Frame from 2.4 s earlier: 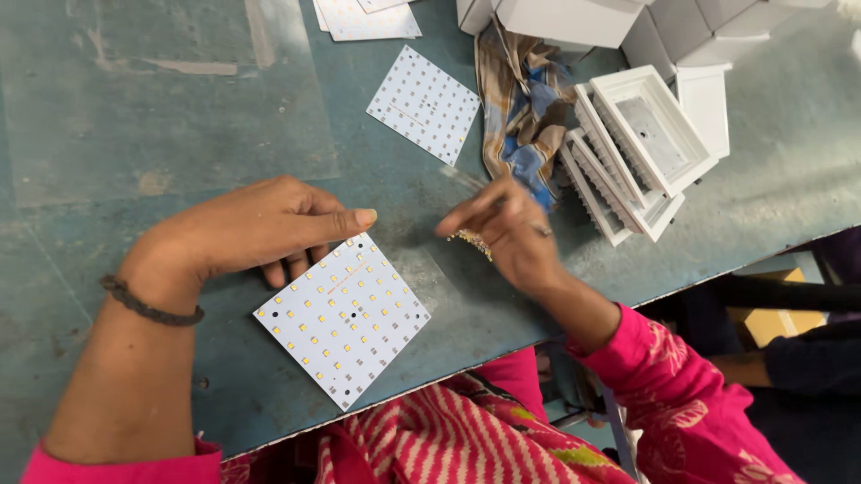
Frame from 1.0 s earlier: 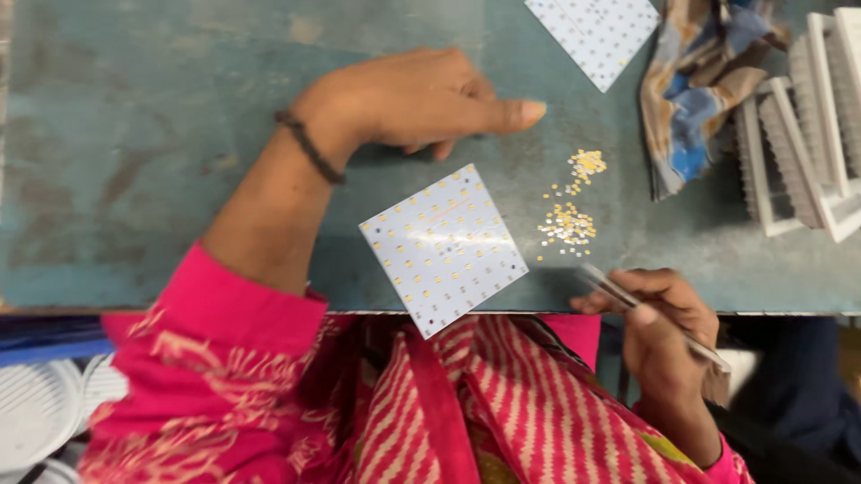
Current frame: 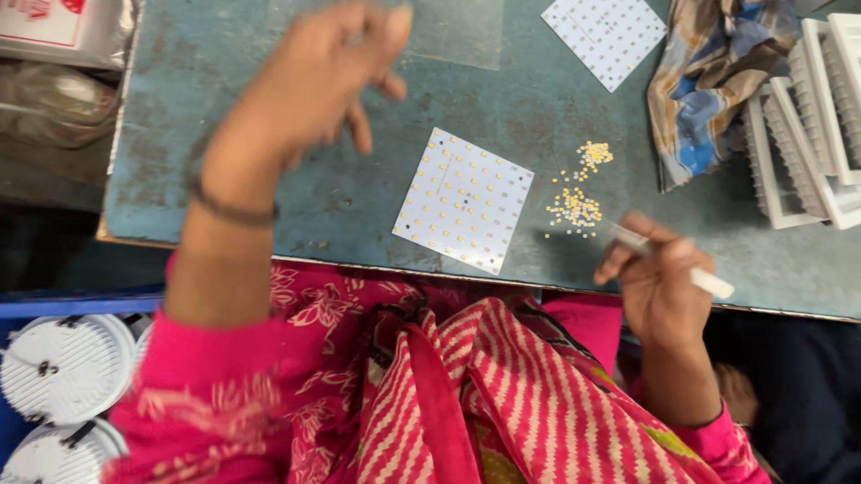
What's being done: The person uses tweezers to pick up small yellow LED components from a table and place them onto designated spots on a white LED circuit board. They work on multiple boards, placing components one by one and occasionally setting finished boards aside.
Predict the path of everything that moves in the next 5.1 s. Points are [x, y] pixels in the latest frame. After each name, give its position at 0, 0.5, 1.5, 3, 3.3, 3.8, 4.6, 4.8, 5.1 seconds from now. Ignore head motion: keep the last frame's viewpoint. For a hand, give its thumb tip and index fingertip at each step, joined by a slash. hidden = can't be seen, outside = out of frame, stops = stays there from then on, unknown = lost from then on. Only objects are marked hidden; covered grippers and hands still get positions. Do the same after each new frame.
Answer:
metal tweezers: [667, 258] [625, 303] [619, 290] [622, 274] [620, 271] [583, 298] [634, 255] [618, 257] [614, 258]
tiny yellow LED chip: hidden [555, 246] [556, 244] [560, 229] [556, 229] [512, 265] hidden hidden hidden
left hand: [407, 33]/[403, 62] [514, 70]/[493, 98] [527, 116]/[516, 141] [513, 117]/[511, 137] [508, 118]/[509, 137] [519, 119]/[511, 139] [521, 112]/[516, 128] stops
right hand: [674, 253]/[647, 240] [597, 297]/[603, 283] [594, 280]/[604, 271] [598, 259]/[613, 257] [595, 259]/[607, 255] [558, 289]/[567, 280] [600, 239]/[612, 236] [592, 246]/[603, 237] [589, 249]/[598, 237]

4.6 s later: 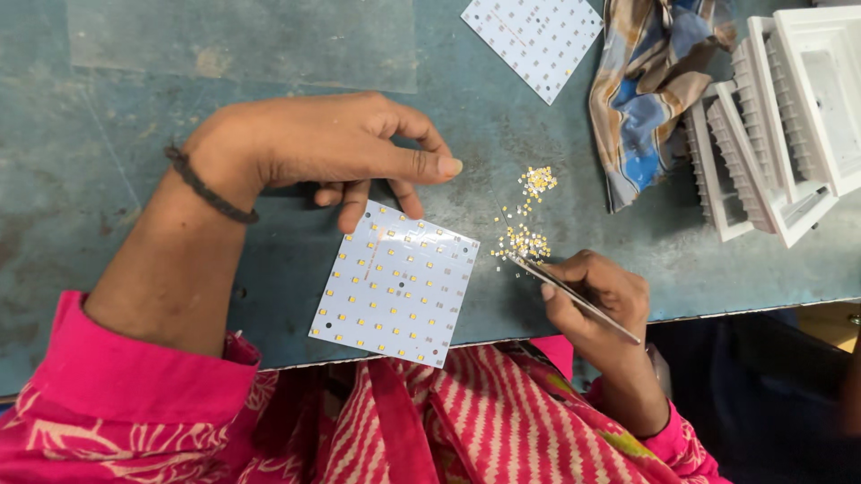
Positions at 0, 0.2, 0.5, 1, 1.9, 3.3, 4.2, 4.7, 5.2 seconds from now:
metal tweezers: [577, 300] [561, 302] [558, 303] [524, 315] [557, 264] [517, 359] [566, 289] [515, 343] [519, 328]
tiny yellow LED chip: hidden [496, 253] [494, 257] [447, 291] hidden hidden hidden hidden hidden
tiny yellow LED chip: hidden hidden hidden hidden hidden hidden [502, 247] [435, 314] [434, 316]
right hand: [543, 283]/[555, 278] [534, 289]/[545, 279] [532, 294]/[540, 280] [498, 317]/[500, 300] [534, 258]/[540, 244] [489, 343]/[497, 333] [538, 278]/[546, 266] [492, 340]/[499, 324] [490, 324]/[497, 311]

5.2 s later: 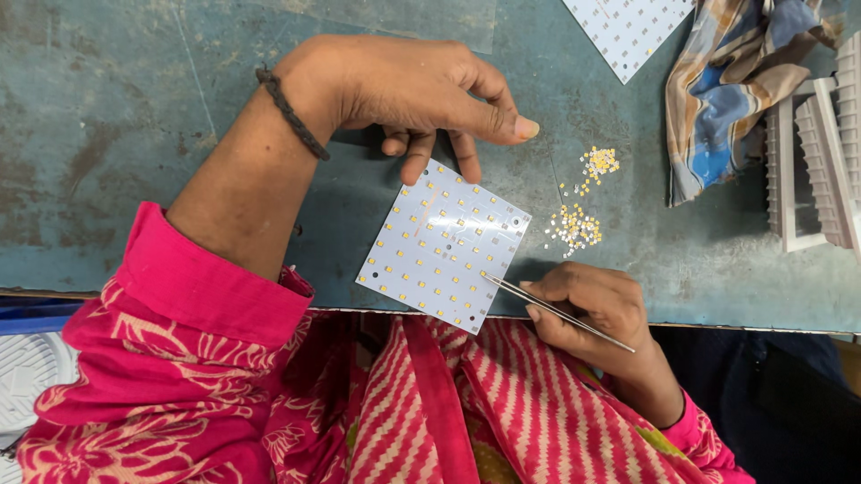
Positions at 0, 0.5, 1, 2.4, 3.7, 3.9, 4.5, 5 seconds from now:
metal tweezers: [560, 313] [630, 280] [619, 286] [625, 233] [586, 267] [594, 262] [604, 264] [575, 282]
tiny yellow LED chip: hidden hidden hidden [574, 171] [512, 226] hidden hidden hidden
left hand: [524, 135]/[502, 141] [525, 130]/[510, 136] [530, 134]/[511, 131] [535, 127]/[508, 131] [544, 142]/[507, 146] stops
right hand: [529, 306]/[538, 293] [595, 262]/[604, 255] [592, 270]/[603, 265] [602, 222]/[606, 208] [557, 265]/[562, 246] [563, 261]/[566, 242] [565, 259]/[574, 243] [543, 277]/[552, 262]

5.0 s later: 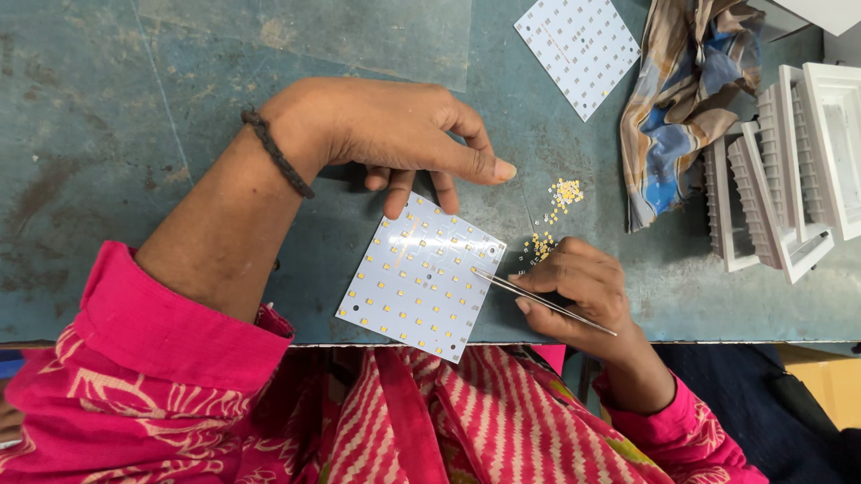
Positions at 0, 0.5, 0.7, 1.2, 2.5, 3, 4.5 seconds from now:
metal tweezers: [546, 302] [607, 265] [592, 270] [585, 274] [687, 183] [687, 216] [616, 300]
left hand: [513, 182]/[476, 177] [509, 169]/[476, 168] [508, 167]/[477, 165] [504, 171]/[478, 165] [496, 167]/[469, 163] [499, 172]/[464, 164] [490, 170]/[463, 162]
right hand: [516, 299]/[524, 285] [572, 256]/[581, 247] [567, 263]/[577, 255] [561, 268]/[569, 256] [702, 189]/[674, 198] [700, 215]/[674, 213] [593, 285]/[602, 281]

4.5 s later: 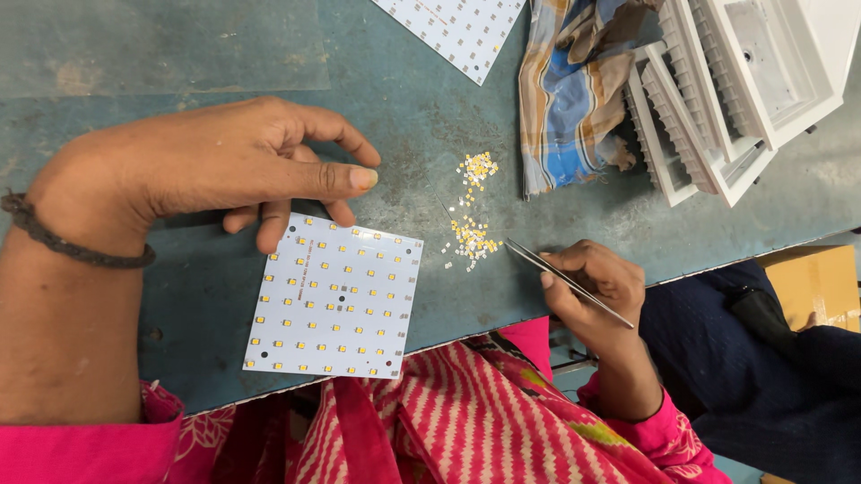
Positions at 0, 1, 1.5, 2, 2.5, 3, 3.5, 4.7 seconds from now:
metal tweezers: [569, 284] [526, 274] [509, 263] [557, 223] [554, 224] [504, 285] [553, 241] [496, 301]
tiny yellow LED chip: hidden [443, 255] [425, 244] hidden hidden hidden hidden hidden
tiny yellow LED chip: hidden hidden hidden [486, 186] [485, 189] [424, 263] hidden hidden
right hand: [544, 271]/[553, 265] [502, 275]/[506, 266] [482, 269]/[484, 253] [533, 219]/[534, 205] [529, 220]/[531, 204] [475, 287]/[478, 269] [520, 235]/[522, 225] [469, 307]/[474, 287]

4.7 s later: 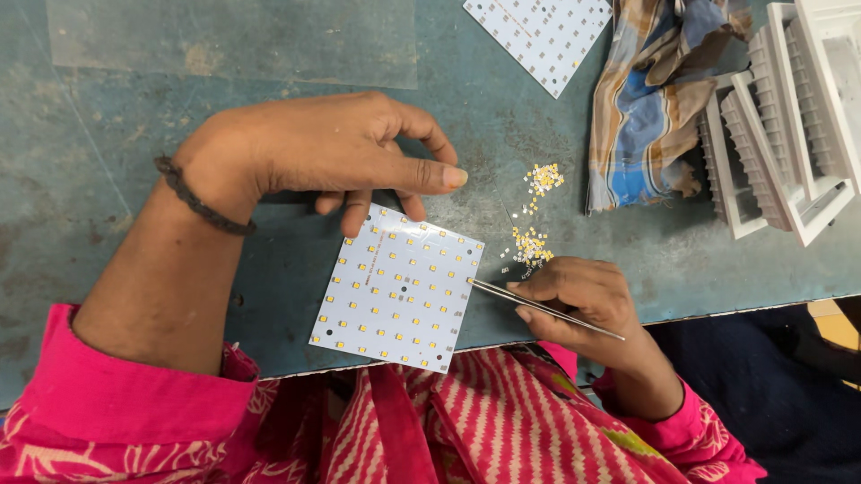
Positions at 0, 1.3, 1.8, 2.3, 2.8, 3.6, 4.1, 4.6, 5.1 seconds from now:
metal tweezers: [548, 309] [582, 277] [575, 278] [567, 308] [556, 328] [588, 308] [578, 312] [579, 315] [547, 351]
tiny yellow LED chip: hidden hidden [502, 239] [487, 277] [475, 300] hidden hidden hidden hidden
tiny yellow LED chip: hidden hidden hidden hidden hidden [506, 276] [506, 276] [506, 276] [464, 321]
right hand: [519, 312]/[526, 293] [555, 272]/[564, 259] [546, 273]/[554, 259] [539, 304]/[547, 289] [527, 329]/[533, 313] [558, 302]/[568, 292] [549, 309]/[559, 294] [549, 314]/[557, 298] [518, 347]/[527, 335]

